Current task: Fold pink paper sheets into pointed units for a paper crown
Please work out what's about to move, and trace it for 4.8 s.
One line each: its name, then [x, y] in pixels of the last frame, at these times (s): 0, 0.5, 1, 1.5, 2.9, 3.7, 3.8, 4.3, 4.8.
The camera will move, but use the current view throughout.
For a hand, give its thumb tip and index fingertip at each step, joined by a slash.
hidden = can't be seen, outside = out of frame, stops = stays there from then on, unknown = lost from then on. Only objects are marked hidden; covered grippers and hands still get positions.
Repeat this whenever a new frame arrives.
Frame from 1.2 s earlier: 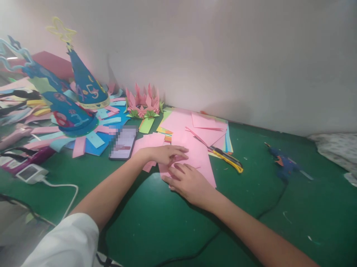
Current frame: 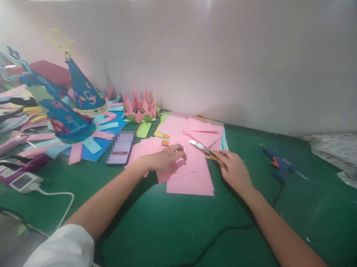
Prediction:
yellow utility knife: [212, 154] [211, 157] [214, 158] [214, 162] [216, 171] [207, 175] [206, 175] [199, 177] [195, 177]
left hand: [175, 169]/[185, 162] [173, 169]/[181, 160] [173, 169]/[178, 167] [172, 176]/[178, 166] [183, 161]/[188, 164] stops
right hand: [221, 159]/[211, 150] [220, 162]/[208, 157] [224, 162]/[211, 157] [223, 165]/[208, 162] [210, 173]/[199, 173] [204, 178]/[194, 177] [203, 179]/[192, 177] [200, 180]/[190, 179] [195, 182]/[185, 180]

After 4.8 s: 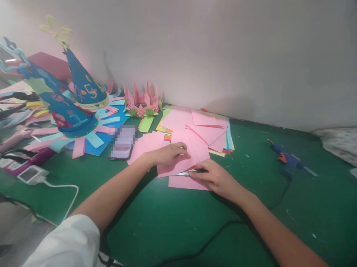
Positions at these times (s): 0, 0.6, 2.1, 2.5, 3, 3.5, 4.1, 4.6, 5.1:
yellow utility knife: [199, 172] [193, 174] [219, 153] [238, 167] stops
pink paper sheet folded into a triangle: [191, 154] [192, 154] [192, 153] [192, 153] [190, 146] [204, 138] [212, 133] stops
pink paper offcut strip: hidden hidden [173, 177] [171, 176] [177, 173] [152, 154] [149, 157] [147, 162] hidden
pink paper sheet: [187, 182] [187, 182] [187, 182] [187, 182] [187, 182] [187, 182] [187, 182] [192, 160] [192, 163]
left hand: [185, 156]/[191, 161] [184, 156]/[191, 160] [185, 177]/[181, 156] [185, 177]/[183, 161] [185, 177]/[181, 167] [158, 145]/[164, 130] [152, 143]/[157, 140] [177, 152]/[179, 137] [173, 145]/[178, 134]
right hand: [198, 177]/[188, 175] [190, 179]/[182, 176] [216, 155]/[211, 150] [196, 164]/[192, 150] [195, 156]/[197, 145] [218, 143]/[215, 137] [206, 154]/[202, 151] [202, 157]/[200, 150] [199, 159]/[197, 150]

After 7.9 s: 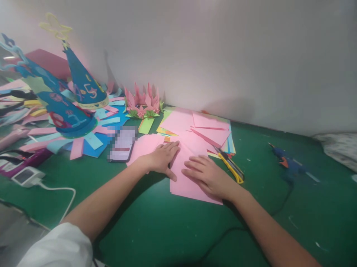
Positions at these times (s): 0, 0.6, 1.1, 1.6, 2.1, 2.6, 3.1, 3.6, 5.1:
right hand: [194, 176]/[182, 172] [188, 180]/[178, 172] [188, 180]/[178, 171] [188, 180]/[178, 172] [188, 180]/[177, 172] [189, 180]/[177, 172] [189, 179]/[177, 172] [189, 180]/[177, 171] [180, 138]/[183, 140]

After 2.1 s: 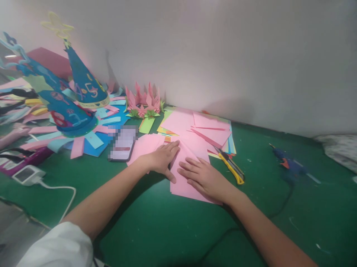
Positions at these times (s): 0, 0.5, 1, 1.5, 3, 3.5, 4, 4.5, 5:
left hand: [177, 183]/[180, 149] [177, 182]/[180, 149] [176, 183]/[180, 149] [180, 165]/[180, 149] stops
right hand: [189, 180]/[177, 172] [189, 180]/[177, 172] [189, 179]/[178, 172] [189, 180]/[177, 171] [180, 138]/[184, 140] [180, 136]/[185, 139] [186, 144]/[190, 147] [201, 165]/[210, 168] [191, 179]/[184, 170]

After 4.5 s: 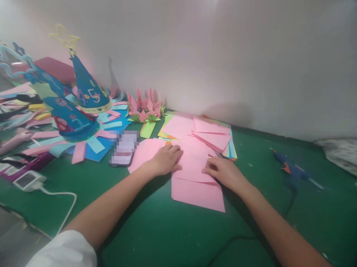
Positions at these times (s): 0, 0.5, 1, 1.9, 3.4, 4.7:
left hand: [181, 167]/[181, 156] [180, 170]/[182, 156] [178, 185]/[183, 155] [178, 185]/[184, 155] [181, 173]/[186, 154] [178, 148]/[176, 156]
right hand: [203, 169]/[211, 173] [193, 184]/[186, 175] [189, 189]/[179, 177] [190, 188]/[179, 178] [216, 187]/[207, 185] [207, 163]/[208, 167]

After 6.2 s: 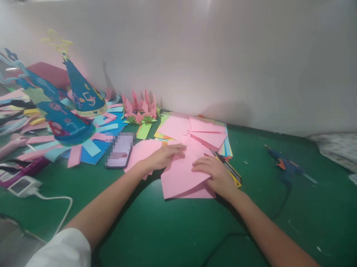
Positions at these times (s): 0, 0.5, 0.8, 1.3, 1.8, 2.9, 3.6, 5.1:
pink paper sheet: [186, 169] [185, 169] [188, 164] [188, 161] [189, 160] [190, 159] stops
left hand: [177, 153]/[186, 159] [180, 162]/[185, 166] [179, 164]/[183, 168] [181, 169]/[184, 159] [175, 164]/[184, 166] [180, 165]/[191, 169] [178, 168]/[193, 171] [177, 167]/[191, 169]
right hand: [210, 177]/[192, 172] [203, 176]/[194, 179] [197, 172]/[201, 178] [194, 164]/[203, 170] [197, 165]/[196, 157] [196, 165]/[195, 167] [197, 166]/[195, 167] [198, 177]/[192, 176]

